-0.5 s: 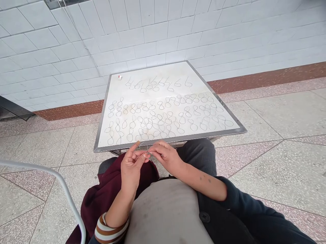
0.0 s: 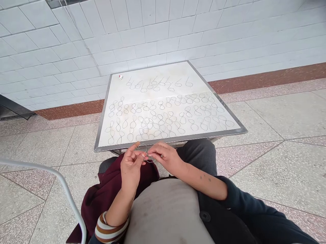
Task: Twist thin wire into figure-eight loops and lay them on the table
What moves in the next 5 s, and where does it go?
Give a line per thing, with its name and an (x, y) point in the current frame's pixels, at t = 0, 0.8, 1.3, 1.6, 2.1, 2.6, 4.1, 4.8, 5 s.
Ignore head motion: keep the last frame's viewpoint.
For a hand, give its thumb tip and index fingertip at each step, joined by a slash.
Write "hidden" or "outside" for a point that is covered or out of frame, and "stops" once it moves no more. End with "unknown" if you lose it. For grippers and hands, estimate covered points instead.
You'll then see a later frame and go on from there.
left hand: (144, 152)/(139, 144) (141, 152)/(135, 143) (142, 152)/(135, 144) (145, 154)/(138, 144) (144, 154)/(137, 145) (141, 151)/(136, 144) (137, 153)/(138, 140) (136, 150)/(141, 140) (138, 150)/(144, 141)
right hand: (151, 153)/(149, 156) (145, 164)/(145, 150) (149, 154)/(150, 155) (150, 153)/(153, 157) (150, 154)/(152, 157) (149, 153)/(149, 156) (148, 161)/(143, 163) (148, 156)/(148, 156) (147, 157)/(148, 158)

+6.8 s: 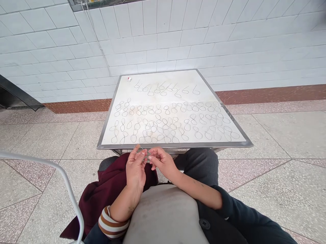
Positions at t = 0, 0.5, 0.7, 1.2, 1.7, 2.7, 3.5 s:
thin wire loop: (147, 157) (146, 156) (146, 156) (146, 156) (147, 158) (149, 154) (141, 114)
left hand: (145, 152)/(139, 146) (144, 152)/(137, 143) (144, 153)/(138, 143) (143, 153)/(136, 143) (146, 155)/(140, 144) (146, 155)/(139, 142) (158, 159)/(159, 155)
right hand: (148, 158)/(149, 155) (151, 155)/(148, 156) (151, 154)/(148, 156) (151, 154)/(149, 155) (151, 154)/(150, 158) (153, 154)/(152, 155) (145, 119)/(145, 119)

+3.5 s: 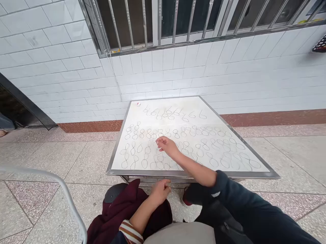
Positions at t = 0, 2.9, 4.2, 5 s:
thin wire loop: (153, 138) (145, 125) stops
thin wire loop: (146, 110) (146, 125) (154, 160) (163, 163)
left hand: (171, 190)/(172, 184) (166, 174)/(168, 173) (156, 176)/(154, 167) (161, 179)/(151, 164)
right hand: (157, 143)/(157, 143) (157, 133)/(156, 133) (167, 182)/(164, 178) (166, 181)/(166, 180)

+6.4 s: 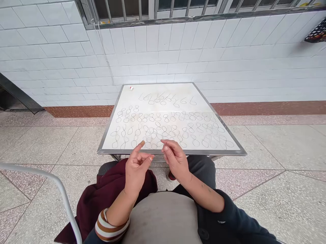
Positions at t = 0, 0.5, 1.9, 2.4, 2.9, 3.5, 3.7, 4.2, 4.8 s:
thin wire loop: (156, 150) (155, 155) (152, 162) (154, 164) (154, 164) (152, 163) (153, 162) (154, 164) (152, 162)
left hand: (152, 156)/(144, 143) (152, 158)/(145, 144) (153, 158)/(147, 145) (154, 159)/(150, 148) (155, 160)/(150, 148) (152, 159)/(149, 148) (153, 158)/(147, 146) (156, 161)/(151, 148) (152, 159)/(146, 146)
right hand: (166, 148)/(161, 142) (164, 152)/(152, 152) (158, 150)/(155, 152) (158, 151)/(155, 155) (155, 156)/(155, 158) (154, 156)/(152, 159) (153, 153)/(151, 156) (153, 155)/(153, 161) (153, 153)/(151, 156)

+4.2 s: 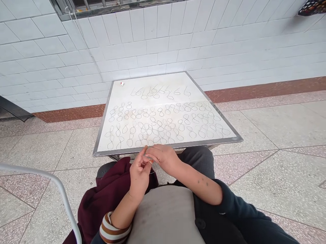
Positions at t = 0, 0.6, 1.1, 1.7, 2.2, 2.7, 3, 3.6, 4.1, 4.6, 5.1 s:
thin wire loop: (150, 163) (148, 161) (144, 159) (145, 159) (143, 158) (143, 160) (143, 160) (143, 161) (143, 161) (147, 160) (147, 161)
left hand: (152, 160)/(146, 147) (148, 159)/(141, 146) (140, 156)/(130, 145) (142, 156)/(132, 144) (140, 154)/(132, 144) (140, 155)/(133, 145) (141, 155)/(132, 145) (141, 156)/(133, 146) (141, 156)/(133, 147) (148, 159)/(135, 145) (149, 160)/(137, 146)

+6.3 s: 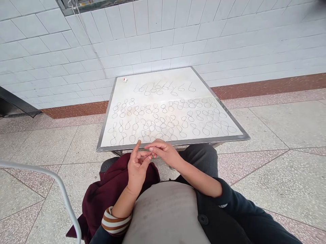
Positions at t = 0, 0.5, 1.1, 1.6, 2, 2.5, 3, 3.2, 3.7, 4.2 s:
thin wire loop: (151, 155) (150, 154) (146, 156) (147, 157) (146, 158) (144, 157) (143, 156) (142, 155) (143, 159) (146, 158)
left hand: (151, 156)/(140, 141) (149, 155)/(141, 142) (143, 152)/(136, 143) (145, 155)/(137, 143) (143, 153)/(135, 143) (140, 152)/(133, 144) (140, 152)/(133, 145) (139, 151)/(131, 146) (140, 153)/(133, 148) (144, 155)/(136, 150)
right hand: (149, 148)/(144, 148) (150, 148)/(145, 147) (149, 156)/(148, 155) (147, 155)/(147, 157) (146, 156)/(147, 157) (146, 153)/(146, 157) (145, 155)/(145, 156) (144, 158)/(142, 153) (147, 160)/(143, 154) (149, 164)/(145, 157)

